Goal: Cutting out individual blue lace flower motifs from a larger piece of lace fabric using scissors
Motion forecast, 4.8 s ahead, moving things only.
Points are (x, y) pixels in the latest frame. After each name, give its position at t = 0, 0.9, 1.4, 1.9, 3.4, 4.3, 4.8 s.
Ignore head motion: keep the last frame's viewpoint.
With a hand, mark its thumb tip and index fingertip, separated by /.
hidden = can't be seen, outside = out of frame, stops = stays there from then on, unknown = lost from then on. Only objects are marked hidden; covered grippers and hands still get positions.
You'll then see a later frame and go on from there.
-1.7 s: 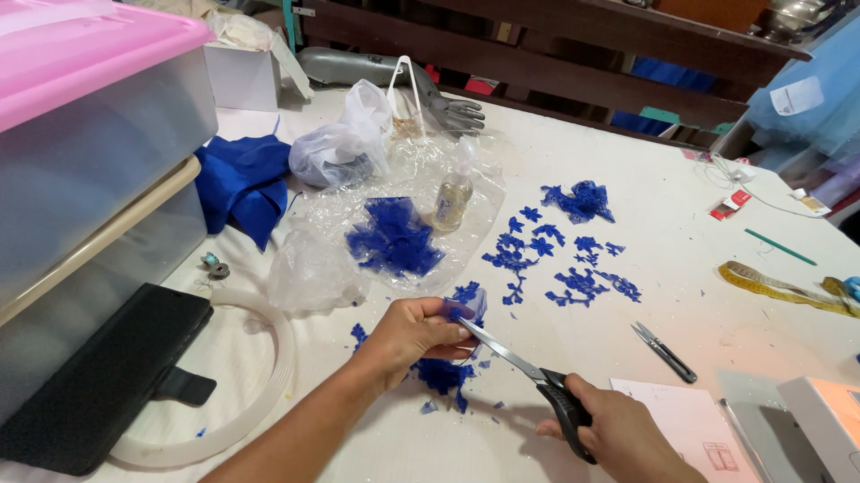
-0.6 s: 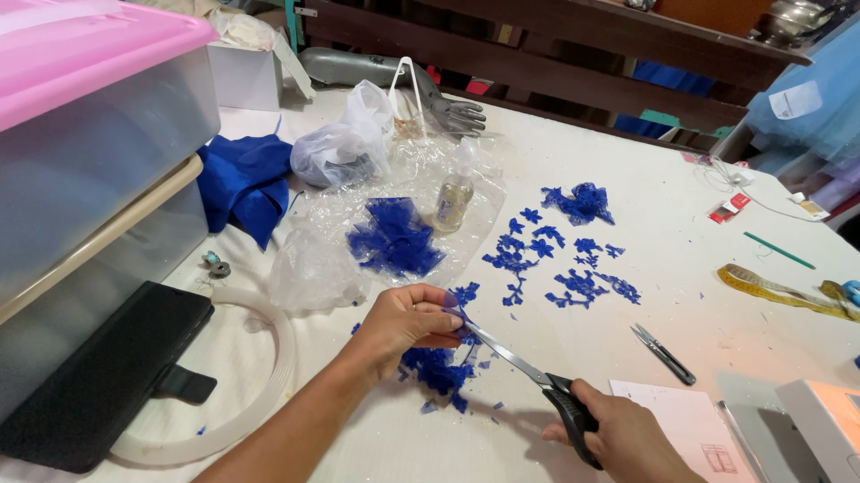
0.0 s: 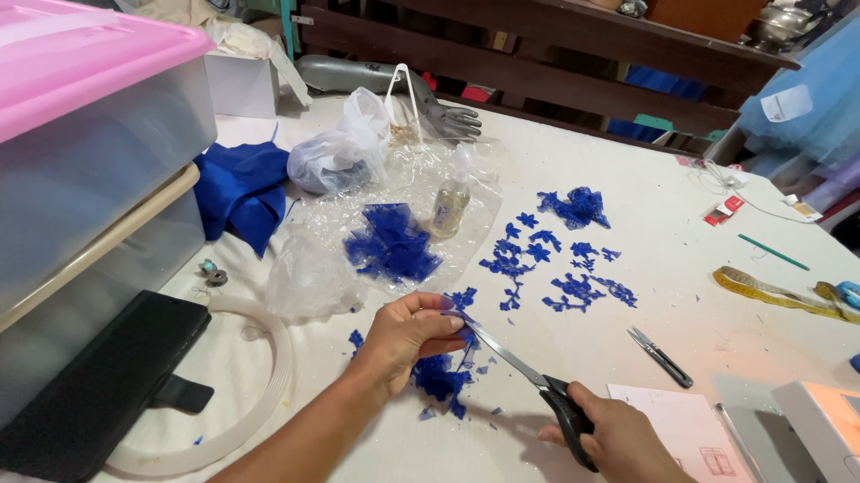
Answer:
black-handled scissors: (542, 382) (531, 380) (530, 383) (530, 386) (532, 393) (514, 383) (499, 369)
right hand: (537, 434)/(571, 424) (523, 429)/(552, 419) (521, 433)/(548, 429) (523, 437)/(555, 435) (535, 440)/(542, 441) (526, 430)/(514, 442) (496, 419)/(497, 425)

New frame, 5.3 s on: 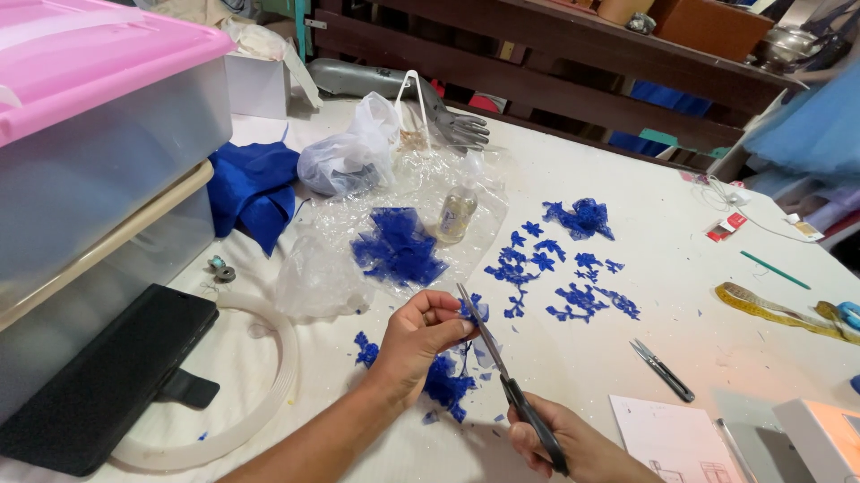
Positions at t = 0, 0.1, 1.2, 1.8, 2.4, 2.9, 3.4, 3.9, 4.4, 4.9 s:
left hand: (470, 326)/(458, 305) (470, 325)/(458, 305) (473, 336)/(462, 313) (473, 338)/(465, 312) (488, 352)/(473, 328) (474, 322)/(465, 326) (471, 325)/(459, 326) (473, 329)/(463, 329) stops
right hand: (504, 420)/(506, 430) (506, 418)/(504, 430) (512, 435)/(508, 434) (511, 431)/(510, 437) (523, 411)/(519, 427) (521, 414)/(515, 429) (521, 430)/(516, 444) (520, 427)/(515, 445) (519, 426)/(514, 437) (517, 425)/(515, 437)

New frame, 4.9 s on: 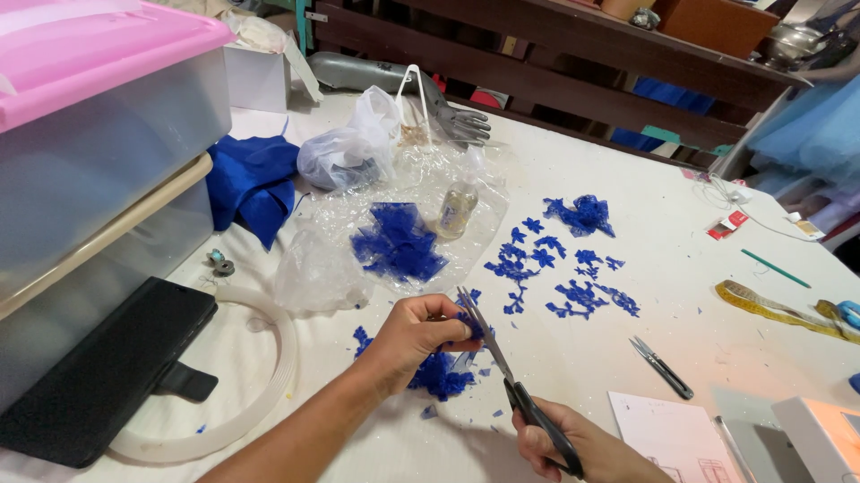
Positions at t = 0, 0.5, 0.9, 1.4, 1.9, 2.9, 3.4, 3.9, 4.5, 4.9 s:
black-handled scissors: (511, 380) (512, 381) (514, 385) (512, 388) (509, 384) (519, 379) (495, 309) (528, 278) (556, 292) (570, 260)
blue lace flower sprig: (469, 329) (468, 329) (472, 337) (474, 346) (474, 346) (477, 352) (475, 380) (477, 362) (489, 360) (485, 337)
left hand: (472, 329)/(460, 330) (470, 328)/(460, 330) (474, 342)/(462, 340) (476, 357)/(469, 351) (476, 356)/(468, 350) (481, 365)/(470, 357) (483, 405)/(472, 374) (445, 373)/(441, 368) (506, 420)/(509, 390) (540, 481)/(548, 409)
right hand: (516, 422)/(513, 434) (520, 422)/(521, 439) (525, 452)/(513, 434) (522, 438)/(522, 438) (517, 440)/(515, 439) (538, 432)/(525, 442) (486, 386)/(500, 365) (500, 346)/(513, 333) (513, 349)/(527, 345) (518, 312)/(539, 313)

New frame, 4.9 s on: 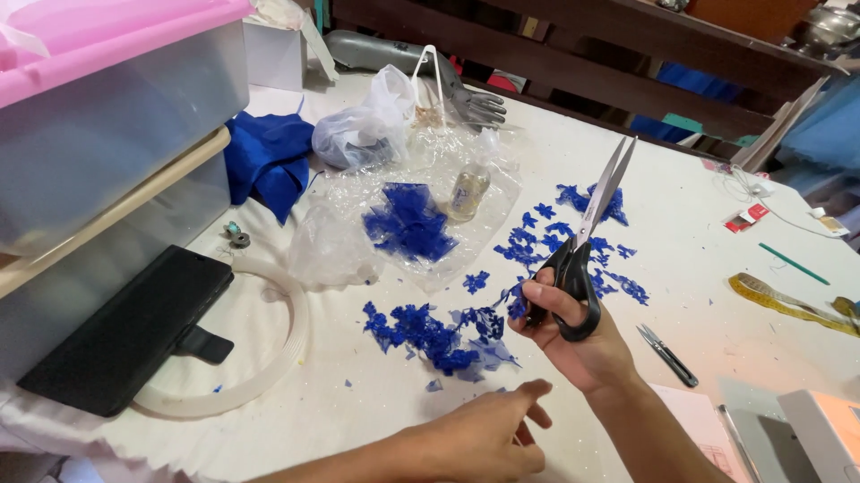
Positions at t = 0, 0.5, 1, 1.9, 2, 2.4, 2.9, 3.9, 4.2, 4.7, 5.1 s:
black-handled scissors: (580, 240) (633, 248) (571, 286) (548, 366) (544, 369) (528, 362) (528, 363) (522, 361) stops
blue lace flower sprig: (492, 314) (530, 301) (501, 331) (483, 300) (480, 295) (465, 289) stops
left hand: (540, 452)/(551, 387) (547, 373)/(555, 324) (505, 341)/(516, 312) (488, 318)/(496, 272) (486, 320)/(491, 264) (481, 327)/(479, 261) (482, 329)/(473, 262) (482, 331)/(472, 267) (483, 328)/(473, 264) stops
right hand: (526, 290)/(547, 292) (570, 294)/(589, 298) (522, 334)/(536, 332) (564, 418)/(553, 419) (565, 415)/(558, 423) (539, 414)/(549, 412) (538, 414)/(553, 411) (522, 417)/(546, 408) (521, 415)/(542, 405) (517, 408)/(535, 405) (520, 406)/(536, 403)

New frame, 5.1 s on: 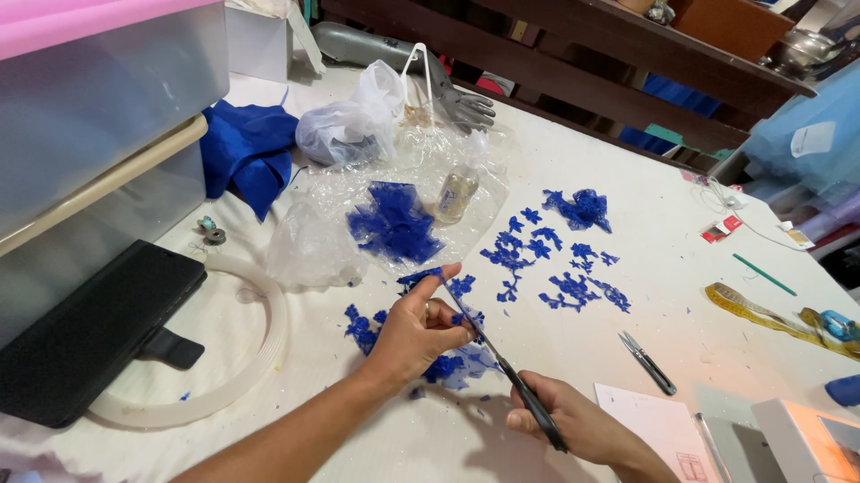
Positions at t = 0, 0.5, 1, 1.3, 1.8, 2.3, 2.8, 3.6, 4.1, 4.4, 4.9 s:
black-handled scissors: (505, 366) (506, 366) (507, 366) (508, 367) (536, 297) (517, 269) (566, 249) (487, 280) (540, 293) (511, 331) (501, 336)
blue lace flower sprig: (453, 297) (454, 297) (455, 296) (455, 295) (455, 295) (462, 300) (493, 322) (498, 350) (473, 308) (469, 299) (469, 305)
left hand: (469, 332)/(460, 265) (469, 334)/(462, 265) (470, 333)/(463, 265) (470, 333)/(461, 264) (476, 324)/(462, 259) (479, 336)/(473, 268) (497, 434)/(495, 362) (497, 348)/(497, 337) (473, 301)/(472, 298) (465, 291)/(463, 290) (467, 293)/(467, 294)
right hand: (504, 415)/(520, 411) (505, 415)/(519, 413) (505, 412)/(518, 411) (506, 414)/(522, 412) (499, 353)/(517, 342) (485, 325)/(495, 316) (525, 316)/(542, 299) (500, 345)/(497, 316) (526, 328)/(535, 332) (495, 371)/(514, 370) (495, 381)/(517, 385)

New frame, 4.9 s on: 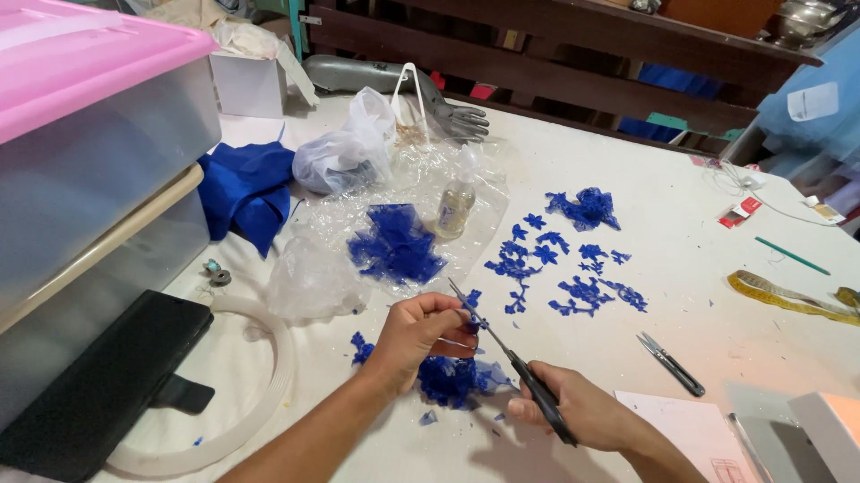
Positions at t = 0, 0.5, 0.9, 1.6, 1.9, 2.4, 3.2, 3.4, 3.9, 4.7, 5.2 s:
black-handled scissors: (509, 353) (535, 335) (507, 355) (503, 352) (503, 352) (500, 350) (500, 349) (501, 348) (500, 347) (499, 347) (572, 312)
right hand: (506, 401)/(531, 403) (525, 380)/(546, 382) (499, 401)/(525, 402) (497, 397)/(517, 398) (496, 395)/(511, 398) (495, 392)/(519, 401) (498, 390)/(512, 399) (496, 389)/(511, 398) (498, 391)/(510, 398) (497, 391)/(512, 400) (537, 361)/(551, 352)

